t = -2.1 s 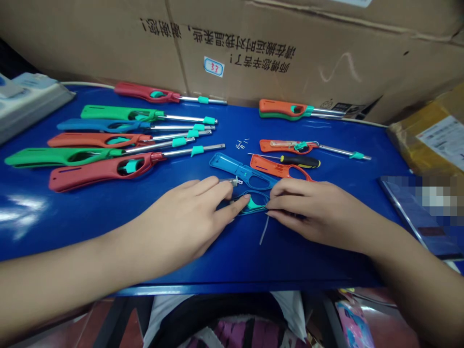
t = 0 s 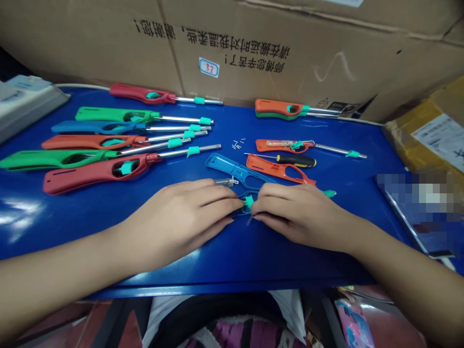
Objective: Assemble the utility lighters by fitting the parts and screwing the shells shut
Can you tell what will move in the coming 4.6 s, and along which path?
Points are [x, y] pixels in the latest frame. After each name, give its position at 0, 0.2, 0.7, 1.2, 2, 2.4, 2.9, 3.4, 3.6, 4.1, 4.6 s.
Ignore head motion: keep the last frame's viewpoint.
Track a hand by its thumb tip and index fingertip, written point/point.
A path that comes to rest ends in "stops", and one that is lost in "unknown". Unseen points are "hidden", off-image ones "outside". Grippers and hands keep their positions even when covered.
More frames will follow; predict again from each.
clear lighter gas tank: [225, 182] [225, 182] [218, 185] [232, 200] [234, 205] stops
left hand: [233, 221]/[244, 208] [233, 216]/[238, 196] [216, 186]/[219, 182] [228, 200]/[244, 201] [231, 203]/[243, 208] [231, 202]/[243, 207] [232, 203]/[242, 208] [234, 202]/[245, 207] [235, 205]/[248, 203] [235, 210]/[248, 208] [236, 211]/[249, 207]
right hand: [260, 218]/[253, 217] [261, 219]/[261, 218] [262, 217]/[264, 219] [263, 207]/[267, 210] [262, 206]/[257, 210] [263, 206]/[258, 210] [263, 207]/[258, 211] [262, 208]/[258, 214] [262, 207]/[259, 214] [261, 209]/[256, 215] [260, 209]/[254, 215]

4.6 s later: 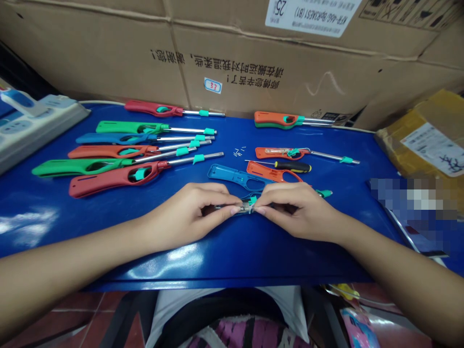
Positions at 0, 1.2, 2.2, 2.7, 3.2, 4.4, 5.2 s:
left hand: [238, 211]/[250, 209] [238, 210]/[249, 208] [241, 211]/[250, 210] [241, 210]/[250, 208] [235, 207]/[239, 210] [235, 207]/[240, 208] [229, 207]/[229, 205]
right hand: [259, 210]/[254, 216] [260, 207]/[258, 211] [257, 208]/[255, 211] [259, 205]/[258, 211] [268, 199]/[258, 193] [270, 207]/[249, 206] [261, 224]/[240, 208]

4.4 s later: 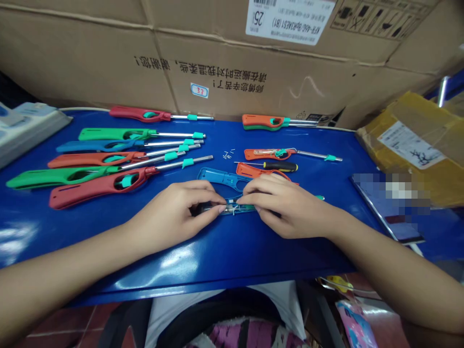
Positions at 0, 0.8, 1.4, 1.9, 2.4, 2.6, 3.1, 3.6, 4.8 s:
left hand: [224, 209]/[229, 210] [218, 210]/[219, 207] [217, 209]/[217, 206] [216, 209]/[215, 207] [217, 215]/[235, 199] stops
right hand: [259, 207]/[239, 208] [251, 225]/[229, 210] [245, 222]/[226, 196] [250, 224]/[231, 199] [262, 214]/[239, 207] [261, 220]/[239, 210] [265, 209]/[269, 207] [260, 204]/[260, 201] [260, 202]/[251, 202]

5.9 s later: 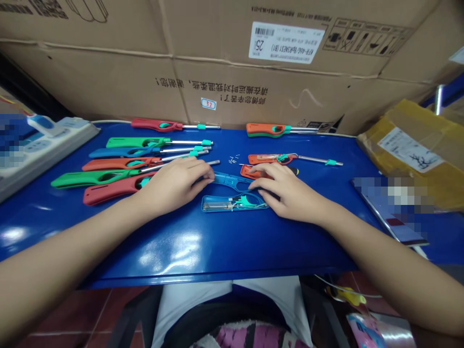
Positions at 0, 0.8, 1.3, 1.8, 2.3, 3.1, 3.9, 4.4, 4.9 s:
blue lighter body with metal nozzle: [241, 203] [241, 203] [241, 203] [237, 217] [236, 213] [238, 211] [238, 209] stops
blue lighter shell cover: [231, 181] [238, 182] [235, 206] [233, 211] [232, 208] [235, 207] [235, 204] stops
left hand: [211, 180]/[210, 182] [222, 197]/[228, 176] [219, 216]/[225, 204] [218, 224]/[223, 212] [219, 219]/[224, 207] [220, 216]/[226, 203] [222, 216]/[226, 204] [224, 215]/[228, 202] [224, 210]/[227, 200]
right hand: [262, 191]/[250, 192] [266, 170]/[268, 172] [255, 214]/[244, 198] [252, 220]/[242, 206] [254, 214]/[240, 200] [255, 210]/[247, 200] [255, 211]/[247, 197] [255, 209]/[245, 195] [254, 206]/[245, 193]

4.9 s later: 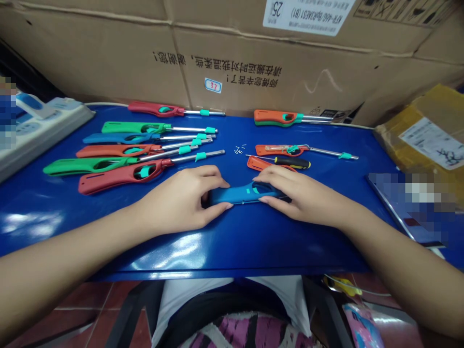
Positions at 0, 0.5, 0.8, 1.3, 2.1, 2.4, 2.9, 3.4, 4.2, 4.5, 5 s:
blue lighter body with metal nozzle: [244, 199] [244, 201] [244, 201] [244, 199] [247, 191] [249, 189] [248, 191] [238, 182] [243, 187] [244, 186] [244, 191]
blue lighter shell cover: [241, 194] [241, 195] [241, 197] [241, 194] [244, 188] [245, 186] [245, 188] [235, 180] [241, 184] [242, 184] [242, 189]
left hand: [230, 204]/[233, 193] [230, 206]/[234, 194] [228, 207]/[233, 194] [224, 205]/[229, 191] [229, 199]/[231, 191] [236, 175]/[233, 191] [238, 201]/[247, 185] [234, 189]/[240, 182] [230, 178]/[229, 182] [231, 182]/[230, 184] [231, 188]/[235, 186]
right hand: [262, 200]/[252, 186] [264, 203]/[255, 189] [263, 206]/[255, 191] [262, 204]/[253, 191] [267, 195]/[264, 185] [265, 199]/[257, 177] [264, 198]/[248, 184] [248, 189]/[247, 190] [258, 201]/[281, 202] [258, 199]/[274, 200] [258, 203]/[274, 207]

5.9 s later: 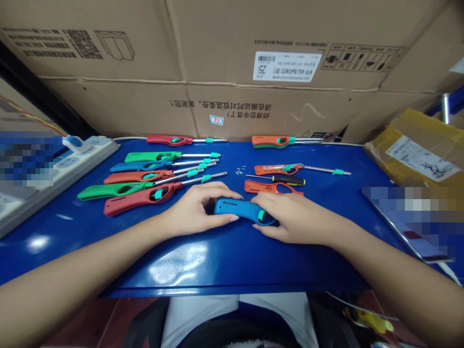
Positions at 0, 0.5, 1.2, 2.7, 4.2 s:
blue lighter body with metal nozzle: [246, 212] [248, 211] [258, 220] [263, 222] [263, 222]
blue lighter shell cover: [244, 209] [246, 208] [255, 219] [261, 220] [261, 220]
black and yellow screwdriver: [280, 179] [280, 179] [278, 181] [281, 168] [274, 176]
tiny silver screw: hidden hidden hidden [236, 191] [231, 200]
left hand: [237, 218]/[244, 199] [238, 208]/[243, 206] [236, 215]/[239, 210] [235, 201]/[234, 188] [234, 204]/[237, 203]
right hand: [258, 226]/[253, 213] [252, 221]/[262, 218] [287, 183]/[286, 181] [289, 144]/[293, 158] [282, 156]/[283, 164]

